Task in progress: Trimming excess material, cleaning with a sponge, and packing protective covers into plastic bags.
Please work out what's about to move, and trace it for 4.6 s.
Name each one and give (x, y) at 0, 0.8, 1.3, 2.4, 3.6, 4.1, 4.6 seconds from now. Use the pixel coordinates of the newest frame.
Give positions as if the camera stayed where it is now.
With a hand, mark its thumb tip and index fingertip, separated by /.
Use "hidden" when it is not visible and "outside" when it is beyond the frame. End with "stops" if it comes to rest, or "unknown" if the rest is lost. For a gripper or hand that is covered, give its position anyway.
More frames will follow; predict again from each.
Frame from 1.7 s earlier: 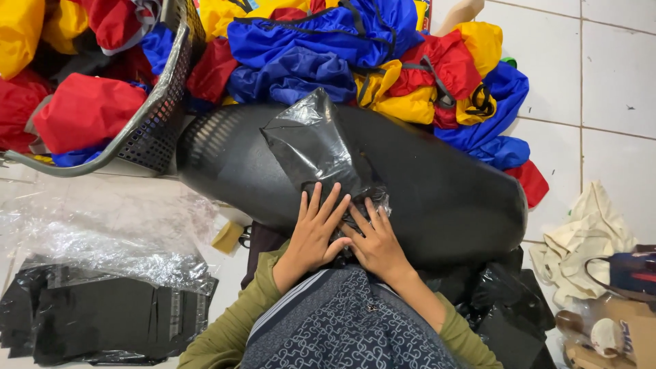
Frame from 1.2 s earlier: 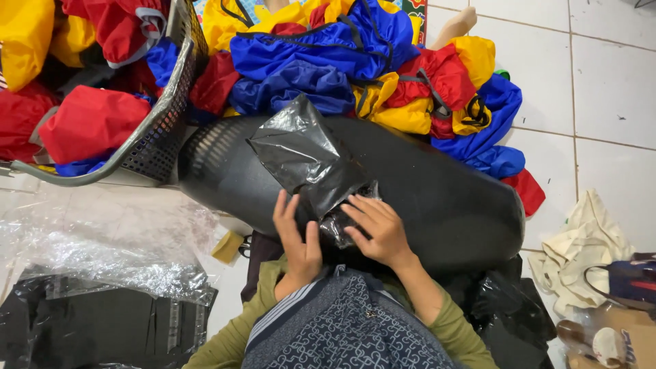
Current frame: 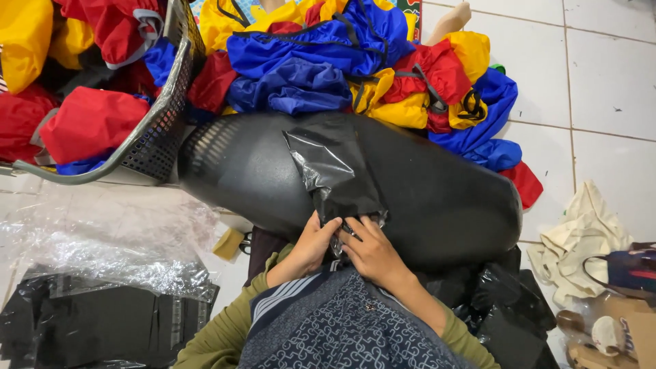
black plastic mailer bag: (334, 176) (331, 176) (323, 170) (337, 208) (323, 211) (322, 213) (326, 205)
left hand: (340, 216)/(339, 205) (328, 215)/(333, 211) (342, 241)/(332, 214) (356, 207)/(348, 167) (322, 203)/(321, 174) (320, 201)/(320, 172) (284, 240)/(290, 227)
right hand: (340, 245)/(334, 231) (340, 249)/(334, 228) (336, 223)/(333, 213) (354, 188)/(353, 161) (323, 197)/(323, 167) (318, 193)/(317, 163) (365, 239)/(341, 225)

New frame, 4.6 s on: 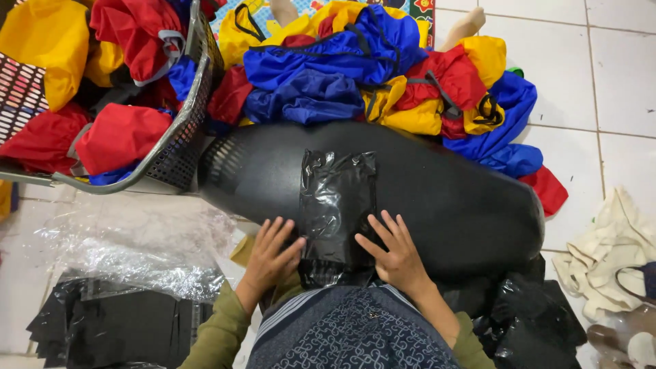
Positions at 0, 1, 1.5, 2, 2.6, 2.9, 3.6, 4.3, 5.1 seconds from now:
black plastic mailer bag: (338, 213) (382, 201) (363, 212) (368, 204) (363, 195) (363, 191) (366, 188) (361, 188) (371, 179)
left hand: (297, 248)/(303, 235) (338, 240)/(357, 227) (338, 239)/(345, 230) (361, 215)/(349, 192) (374, 209)/(378, 182) (373, 202)/(377, 176) (372, 193)/(377, 170) (369, 189)/(374, 170) (280, 162)/(307, 142)
right hand: (378, 247)/(353, 233) (408, 249)/(392, 222) (395, 238)/(381, 232) (386, 202)/(386, 223) (358, 207)/(365, 174) (363, 197)/(372, 166) (362, 188)/(370, 159) (361, 183)/(366, 157) (372, 226)/(367, 210)

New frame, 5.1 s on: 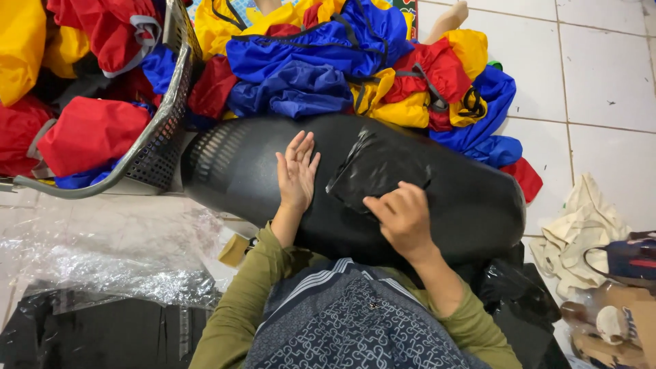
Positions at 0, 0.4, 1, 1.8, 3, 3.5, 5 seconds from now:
black plastic mailer bag: (377, 170) (371, 196) (384, 196) (464, 240) (551, 293) stops
red cover with gray trim: (210, 87) (210, 87) (210, 87) (210, 87) (210, 87) (210, 87) (355, 187)
left hand: (276, 154)/(302, 133) (367, 191)/(372, 165) (366, 186)/(370, 164) (358, 192)/(363, 180) (363, 191)/(367, 180) (262, 42)/(252, 23) (193, 145)/(201, 146)
right hand: (374, 218)/(368, 201) (362, 195)/(373, 165) (352, 194)/(366, 162) (453, 244)/(477, 235) (445, 119)/(451, 128) (411, 129)/(412, 135) (536, 169)/(524, 161)

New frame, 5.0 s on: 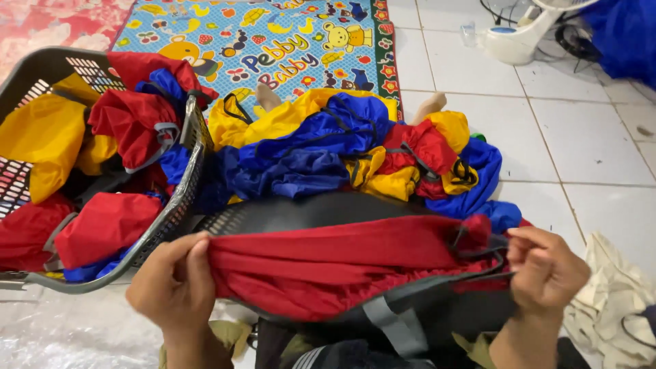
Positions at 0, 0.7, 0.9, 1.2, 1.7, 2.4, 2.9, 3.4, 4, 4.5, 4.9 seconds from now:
red cover with gray trim: (354, 266) (372, 261) (368, 250) (381, 237) (400, 207) (382, 205) (391, 193) (387, 199) (389, 247) (398, 235) (401, 234)
black-handled scissors: hidden hidden hidden hidden hidden hidden hidden hidden (251, 333) (293, 301) (344, 262)
left hand: (200, 238)/(207, 238) (350, 302)/(350, 278) (336, 295)/(345, 269) (372, 195)/(389, 197) (417, 172)/(423, 174) (428, 187)/(426, 178) (416, 168)/(411, 173) (374, 216)/(368, 187) (253, 342)/(245, 323) unknown
right hand: (524, 241)/(513, 233) (405, 273)/(395, 256) (387, 272)/(375, 254) (437, 201)/(431, 199) (451, 172)/(448, 180) (436, 189)/(444, 171) (441, 185)/(447, 187) (436, 217)/(440, 216) (453, 234)/(455, 244) (438, 217)/(463, 210) (439, 202)/(449, 190)

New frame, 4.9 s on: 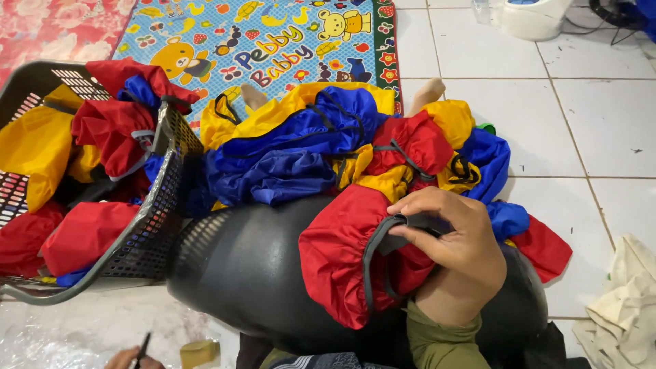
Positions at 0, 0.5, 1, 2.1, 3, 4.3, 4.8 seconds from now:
red cover with gray trim: (359, 254) (364, 244) (338, 205) (330, 213) (338, 222) (339, 227) (343, 223)
black-handled scissors: (304, 280) (413, 186) (423, 148) (427, 162) (411, 172) (407, 201) (425, 175)
right hand: (389, 224)/(398, 212) (441, 209)/(382, 178) (421, 145)/(416, 157) (393, 204)/(437, 140) (402, 173)/(407, 176) (386, 201)/(402, 179) (401, 182)/(415, 163)

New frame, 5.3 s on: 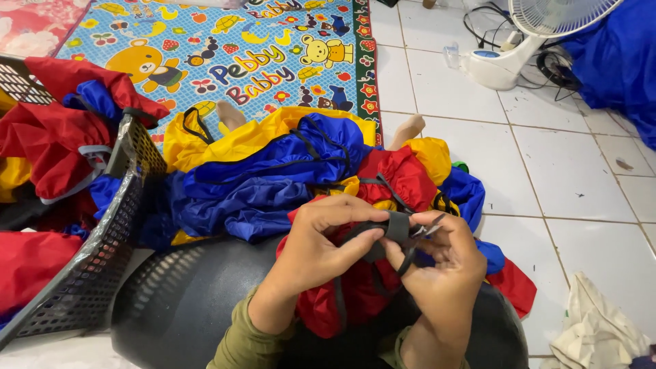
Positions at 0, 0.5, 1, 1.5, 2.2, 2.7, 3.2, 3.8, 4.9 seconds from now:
red cover with gray trim: (346, 282) (350, 289) (351, 291) (352, 287) (349, 295) (349, 297) (346, 295) (345, 298) (359, 278)
black-handled scissors: (418, 240) (450, 252) (416, 230) (435, 268) (416, 270) (411, 268) (413, 268) (411, 273) (449, 222)
left hand: (380, 230)/(388, 217) (369, 245)/(399, 233) (388, 264)/(391, 228) (381, 245)/(384, 215) (384, 255)/(390, 227) (382, 253)/(388, 225) (383, 254)/(388, 226) (384, 264)/(393, 235) (386, 222)/(362, 197)
right hand: (385, 239)/(414, 221) (412, 259)/(433, 238) (399, 230)/(412, 211) (412, 291)/(434, 251) (403, 294)/(423, 258) (397, 290)/(421, 260) (405, 285)/(419, 261) (400, 291)/(416, 266) (410, 229)/(426, 213)

